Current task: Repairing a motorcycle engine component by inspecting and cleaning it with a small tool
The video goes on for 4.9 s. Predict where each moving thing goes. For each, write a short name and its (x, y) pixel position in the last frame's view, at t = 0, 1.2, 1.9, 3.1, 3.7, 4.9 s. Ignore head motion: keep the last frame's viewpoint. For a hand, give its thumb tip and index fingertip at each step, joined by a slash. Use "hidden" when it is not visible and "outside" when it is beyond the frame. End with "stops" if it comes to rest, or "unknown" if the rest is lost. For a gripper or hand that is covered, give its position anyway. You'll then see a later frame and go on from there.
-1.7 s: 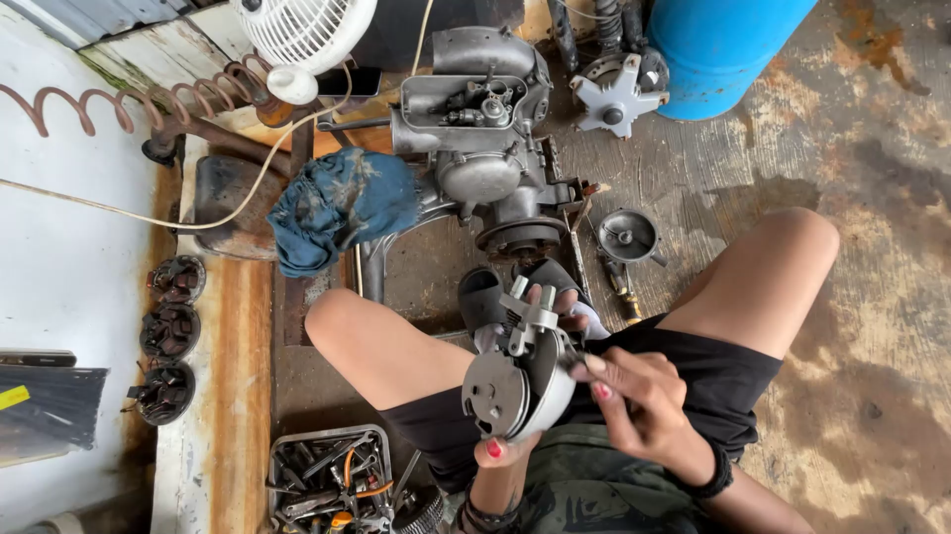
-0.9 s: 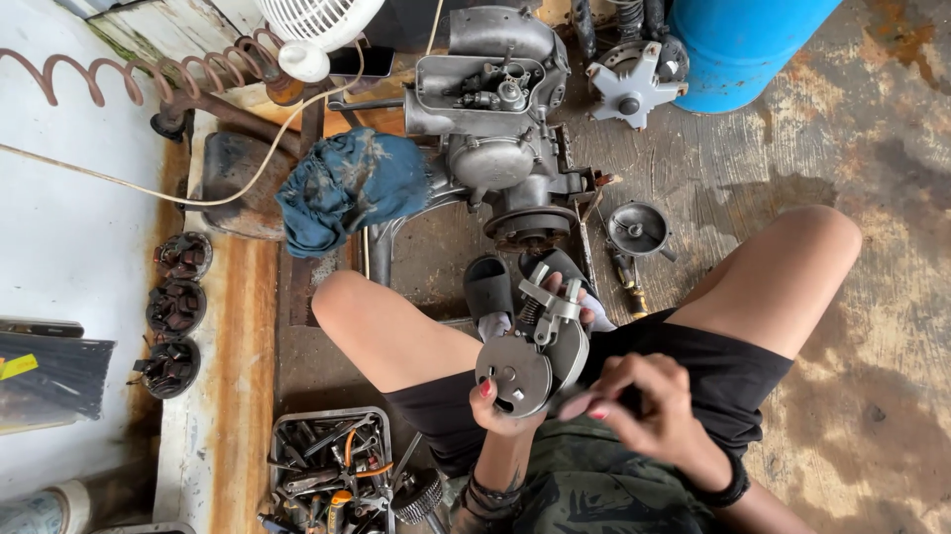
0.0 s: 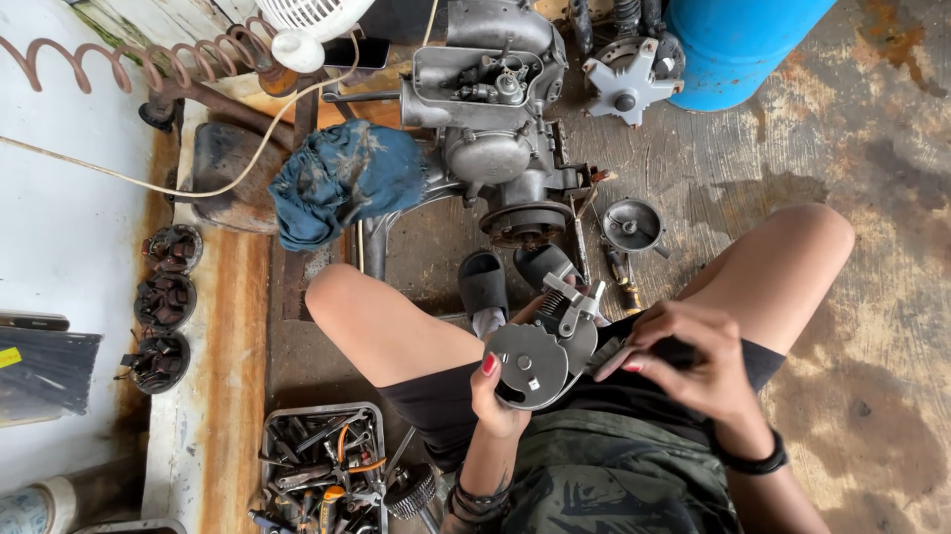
silver gear selector housing with disc and spring: (542, 347) (578, 363) (557, 342) (508, 332) (505, 329) (510, 351)
small red-handled wire brush: (624, 355) (636, 389) (645, 357) (592, 369) (588, 365) (582, 405)
left hand: (489, 363)/(527, 313) (536, 374)/(581, 309) (488, 335)/(547, 310) (529, 370)/(482, 323) (520, 385)/(468, 310) (508, 374)/(473, 290)
right hand: (627, 365)/(641, 356) (636, 396)/(652, 379) (645, 366)/(659, 361) (590, 380)/(609, 373) (587, 374)/(606, 374) (576, 405)/(596, 413)

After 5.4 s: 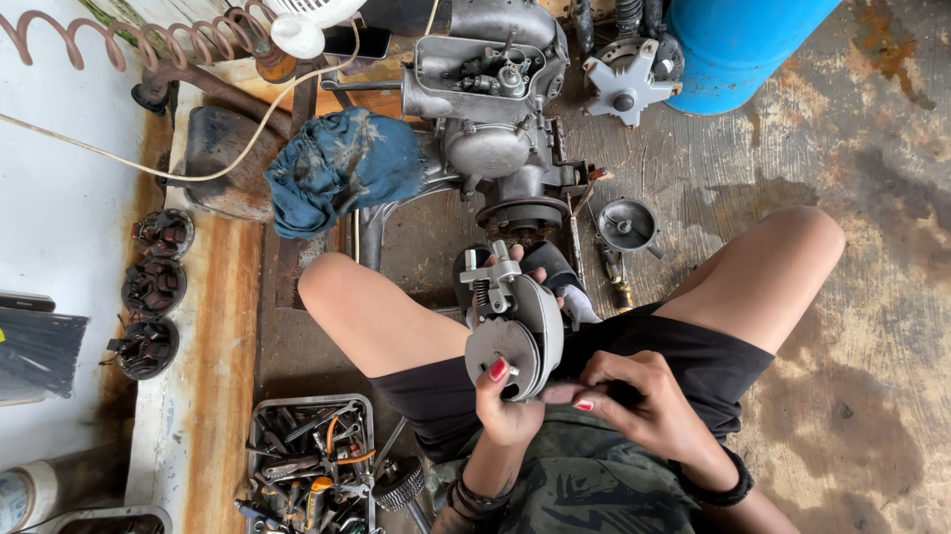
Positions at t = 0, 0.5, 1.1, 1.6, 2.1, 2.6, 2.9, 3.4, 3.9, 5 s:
silver gear selector housing with disc and spring: (513, 334) (517, 333) (521, 345) (533, 361) (530, 359) (525, 354) (533, 362) (533, 367) (530, 353) (525, 369)
small red-handled wire brush: (576, 392) (588, 378) (616, 371) (622, 351) (615, 359) (638, 337) (623, 355) (628, 351) (628, 342) (622, 367)
left hand: (506, 359)/(498, 269) (514, 359)/(494, 282) (475, 341)/(531, 288) (495, 354)/(540, 310) (493, 352)/(552, 301) (472, 343)/(506, 313) (487, 357)/(523, 311) (492, 364)/(536, 313) (486, 347)/(552, 290) (475, 362)/(521, 312)
right hand: (576, 399)/(588, 396) (582, 384)/(599, 387) (613, 376)/(619, 385) (624, 363)/(632, 350) (608, 367)/(620, 368) (640, 339)/(647, 338) (616, 364)/(632, 357) (617, 357)/(636, 358) (623, 347)/(644, 346) (617, 370)/(623, 373)

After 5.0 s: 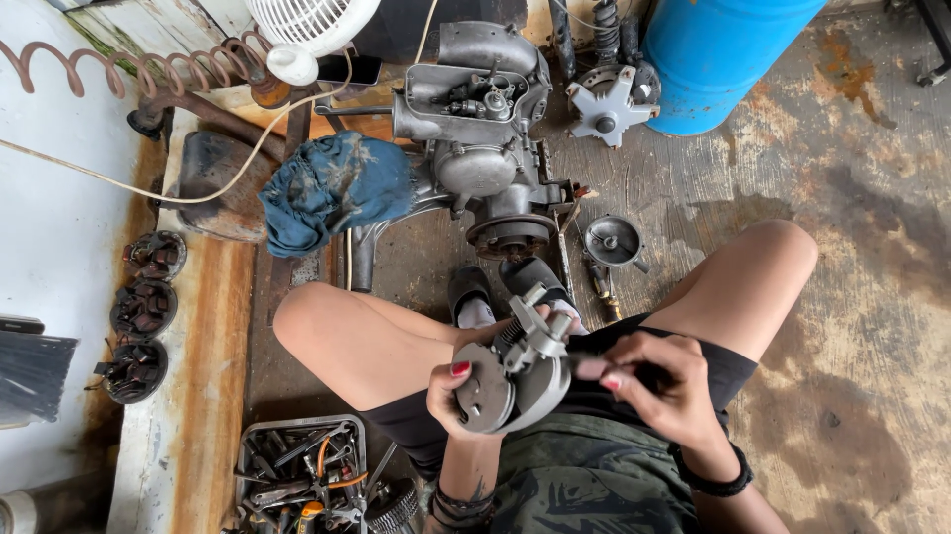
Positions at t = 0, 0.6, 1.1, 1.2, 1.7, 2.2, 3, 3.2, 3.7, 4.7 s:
silver gear selector housing with disc and spring: (514, 374) (509, 382) (506, 376) (495, 364) (518, 374) (511, 364) (558, 357) (583, 358) (564, 348) (537, 355)
small red-handled wire brush: (606, 369) (600, 382) (599, 374) (576, 382) (588, 362) (580, 362) (662, 337) (691, 361) (676, 378) (603, 305)
left hand: (465, 368)/(509, 318) (471, 385)/(507, 329) (472, 382)/(495, 324) (468, 384)/(481, 313) (519, 404)/(498, 317) (498, 400)/(483, 314) (518, 340)/(556, 306) (547, 328)/(578, 320) (532, 331)/(555, 316) (488, 345)/(526, 310)
right hand: (601, 372)/(608, 376) (609, 390)/(608, 386) (590, 384)/(607, 382) (576, 393)/(591, 387) (585, 377)/(602, 368) (581, 373)/(590, 369) (665, 348)/(673, 337) (676, 376)/(697, 351) (654, 408)/(699, 382) (616, 317)/(621, 299)

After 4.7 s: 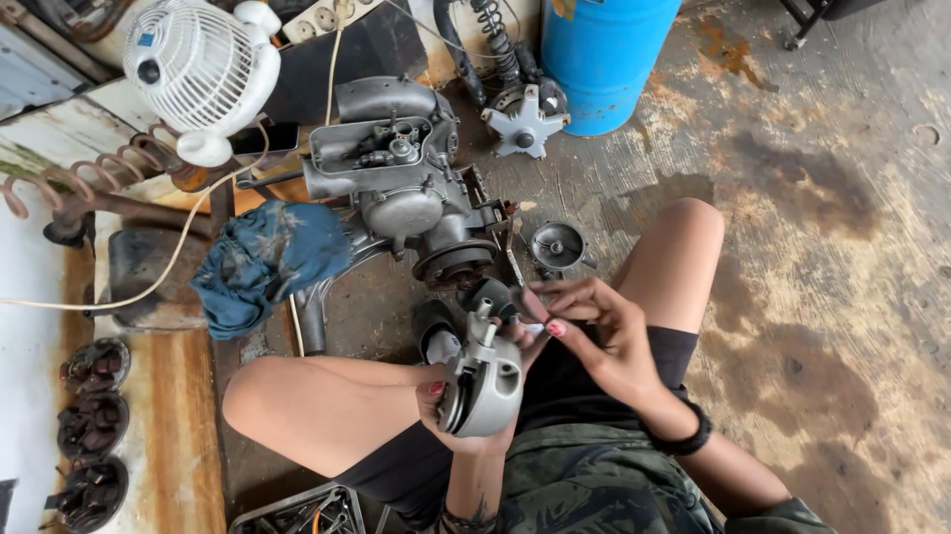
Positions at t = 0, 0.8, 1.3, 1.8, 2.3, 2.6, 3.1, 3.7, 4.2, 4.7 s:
silver gear selector housing with disc and spring: (481, 380) (463, 397) (459, 403) (462, 402) (529, 412) (536, 410) (523, 375) (501, 387) (487, 367) (499, 358)
small red-handled wire brush: (532, 317) (494, 322) (487, 324) (490, 327) (593, 360) (608, 355) (598, 421) (564, 436) (530, 367) (540, 374)
left hand: (433, 382)/(462, 339) (413, 403)/(467, 331) (410, 407)/(457, 339) (411, 409)/(431, 383) (474, 391)/(565, 348) (485, 390)/(578, 345) (482, 384)/(502, 345) (463, 396)/(502, 320) (456, 381)/(472, 348) (466, 371)/(493, 352)
right hand: (546, 326)/(547, 308) (784, 461)/(794, 450) (806, 495)/(803, 484) (759, 431)/(748, 428) (670, 373)/(635, 367) (610, 385)/(572, 361) (608, 428)/(566, 420) (571, 444)/(547, 449) (535, 379)/(518, 371) (542, 382)/(528, 381)

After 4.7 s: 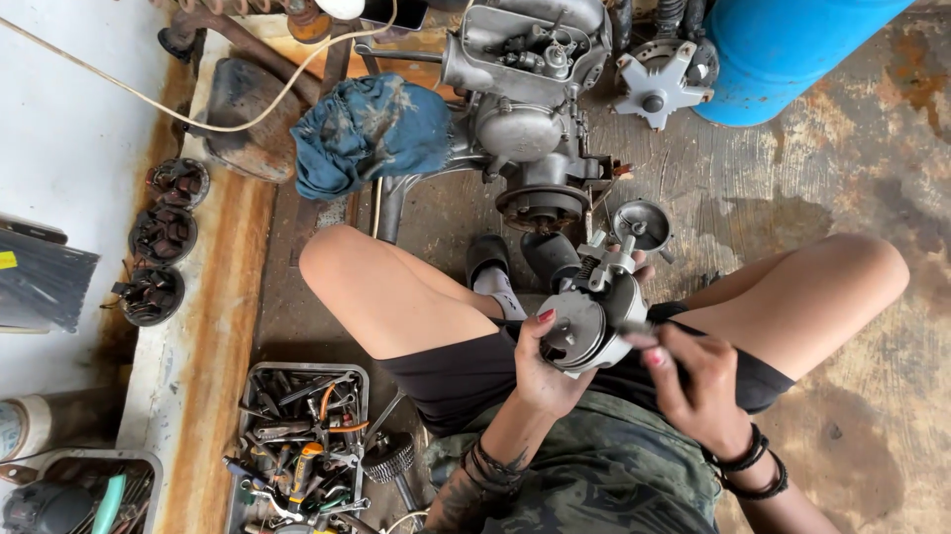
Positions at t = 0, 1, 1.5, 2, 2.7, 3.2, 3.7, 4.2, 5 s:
silver gear selector housing with disc and spring: (591, 313) (564, 325) (559, 328) (555, 332) (547, 334) (541, 342) (527, 339) (568, 338) (590, 338)
small red-handled wire brush: (648, 344) (667, 344) (617, 363) (609, 376) (595, 364) (576, 388) (607, 343) (614, 348) (657, 364)
left hand: (553, 314)/(587, 305) (515, 319)/(549, 298) (513, 325)/(541, 294) (502, 337)/(551, 277) (510, 396)/(527, 292) (505, 397)/(518, 296) (453, 360)/(527, 283) (510, 332)/(561, 279) (555, 357)/(579, 265)
right hand: (654, 352)/(626, 346) (672, 346)/(647, 362) (619, 369)/(599, 373) (608, 383)/(587, 386) (599, 374)/(606, 367) (583, 400)/(583, 382) (619, 357)/(624, 344) (556, 420)/(594, 300) (578, 413)/(617, 293)

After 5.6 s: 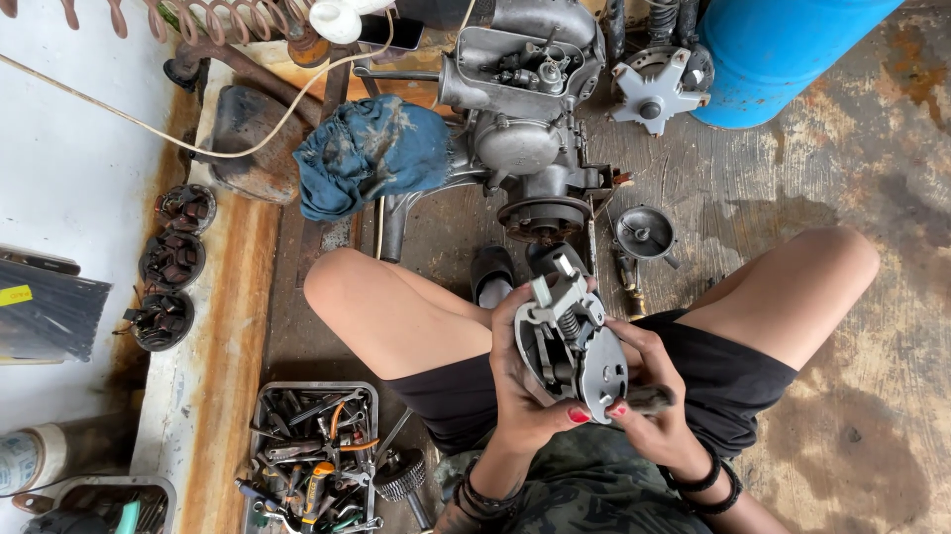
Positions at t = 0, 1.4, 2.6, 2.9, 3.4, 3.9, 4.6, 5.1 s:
silver gear selector housing with disc and spring: (571, 341) (547, 388) (552, 376) (558, 372) (562, 376) (546, 379) (532, 364) (536, 370)
small red-handled wire brush: (648, 399) (642, 428) (634, 405) (638, 399) (632, 397) (653, 382) (592, 420) (598, 389)
left hand: (581, 409)/(532, 287) (468, 368)/(531, 330) (482, 360)/(540, 326) (490, 351)/(549, 322) (490, 355)/(554, 326) (471, 360)/(540, 327) (473, 370)/(523, 323) (471, 366)/(528, 323)
right hand: (614, 409)/(615, 325) (601, 475)/(585, 365) (552, 436)/(590, 357) (557, 431)/(596, 356) (560, 447)/(593, 355) (635, 450)/(637, 333) (608, 431)/(619, 421) (610, 400)/(618, 398)

